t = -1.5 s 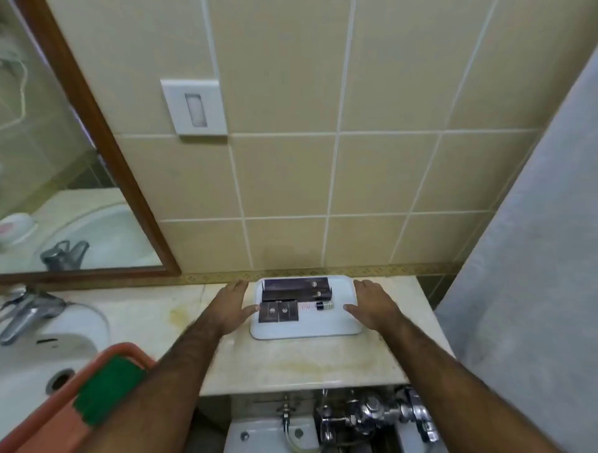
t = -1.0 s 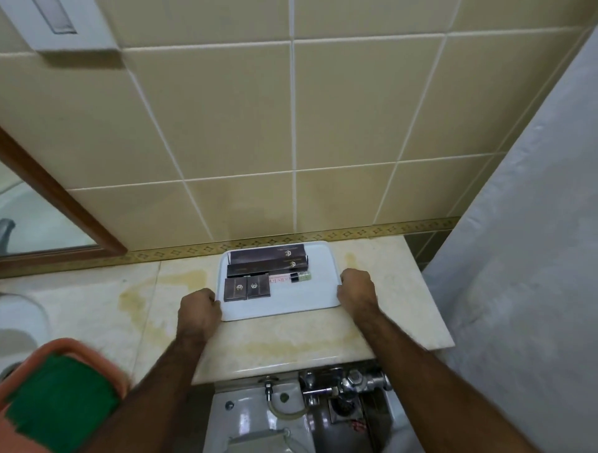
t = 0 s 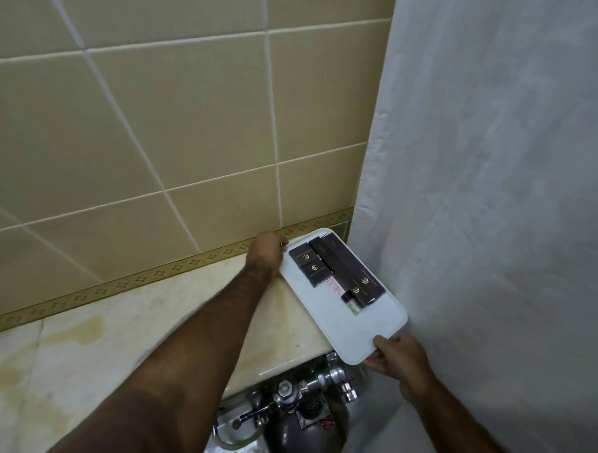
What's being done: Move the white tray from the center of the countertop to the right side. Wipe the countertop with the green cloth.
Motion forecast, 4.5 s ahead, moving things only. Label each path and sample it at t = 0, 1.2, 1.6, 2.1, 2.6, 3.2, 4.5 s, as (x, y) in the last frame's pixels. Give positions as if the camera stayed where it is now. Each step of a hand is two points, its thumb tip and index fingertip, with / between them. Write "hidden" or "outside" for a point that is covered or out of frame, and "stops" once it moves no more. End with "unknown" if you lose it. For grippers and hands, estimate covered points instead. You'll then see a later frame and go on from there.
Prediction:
white tray with toiletries: (342, 295) (316, 288) stops
green cloth: outside outside outside outside outside (49, 443) (82, 339)
left hand: (281, 246)/(285, 242) (232, 254)/(213, 239) outside outside outside (88, 390)/(59, 380) (148, 330)/(123, 310)
right hand: (375, 347)/(372, 338) (276, 268)/(290, 225) outside/(27, 305) outside outside (107, 369)/(128, 359) (175, 316)/(167, 296)

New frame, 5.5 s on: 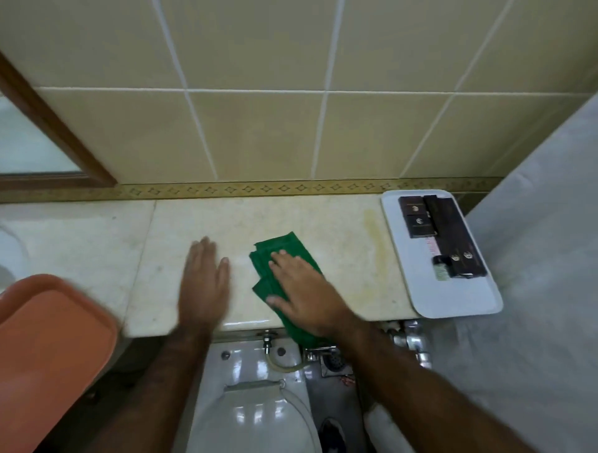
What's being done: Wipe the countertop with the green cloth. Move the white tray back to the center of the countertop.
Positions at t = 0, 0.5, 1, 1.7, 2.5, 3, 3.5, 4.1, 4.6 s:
green cloth: (291, 280) (352, 234) (359, 259) (331, 291) (252, 280) (242, 280) (132, 249) (122, 251) (122, 251)
left hand: (221, 260)/(211, 241) (229, 262)/(212, 244) (229, 262)/(211, 243) (226, 262)/(210, 243) (232, 262)/(208, 239) (210, 273)/(206, 277) (86, 245)/(71, 236) (270, 219)/(250, 182) (395, 223)/(384, 197)
right hand: (270, 292)/(274, 259) (329, 223)/(354, 203) (334, 248)/(370, 232) (303, 295)/(333, 267) (270, 282)/(284, 263) (256, 268)/(259, 268) (156, 249)/(156, 242) (319, 243)/(340, 216) (443, 310)/(489, 285)

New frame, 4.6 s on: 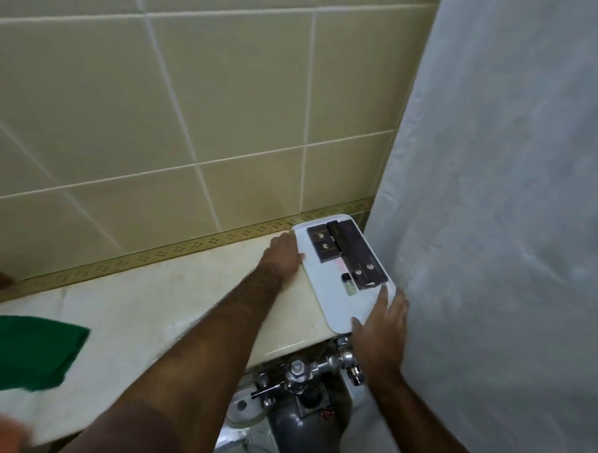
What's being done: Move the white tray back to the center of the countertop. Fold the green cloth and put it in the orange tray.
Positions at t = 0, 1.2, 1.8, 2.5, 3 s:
white tray with toiletries: (344, 272) (201, 297) (191, 288) (156, 310) (156, 310)
green cloth: (37, 351) (37, 351) (37, 351) (47, 344) outside
left hand: (302, 253)/(290, 232) (119, 351)/(110, 353) (121, 322)/(115, 341) outside outside
right hand: (353, 322)/(384, 290) (265, 272)/(273, 273) (251, 261)/(267, 253) (60, 337)/(67, 323) outside

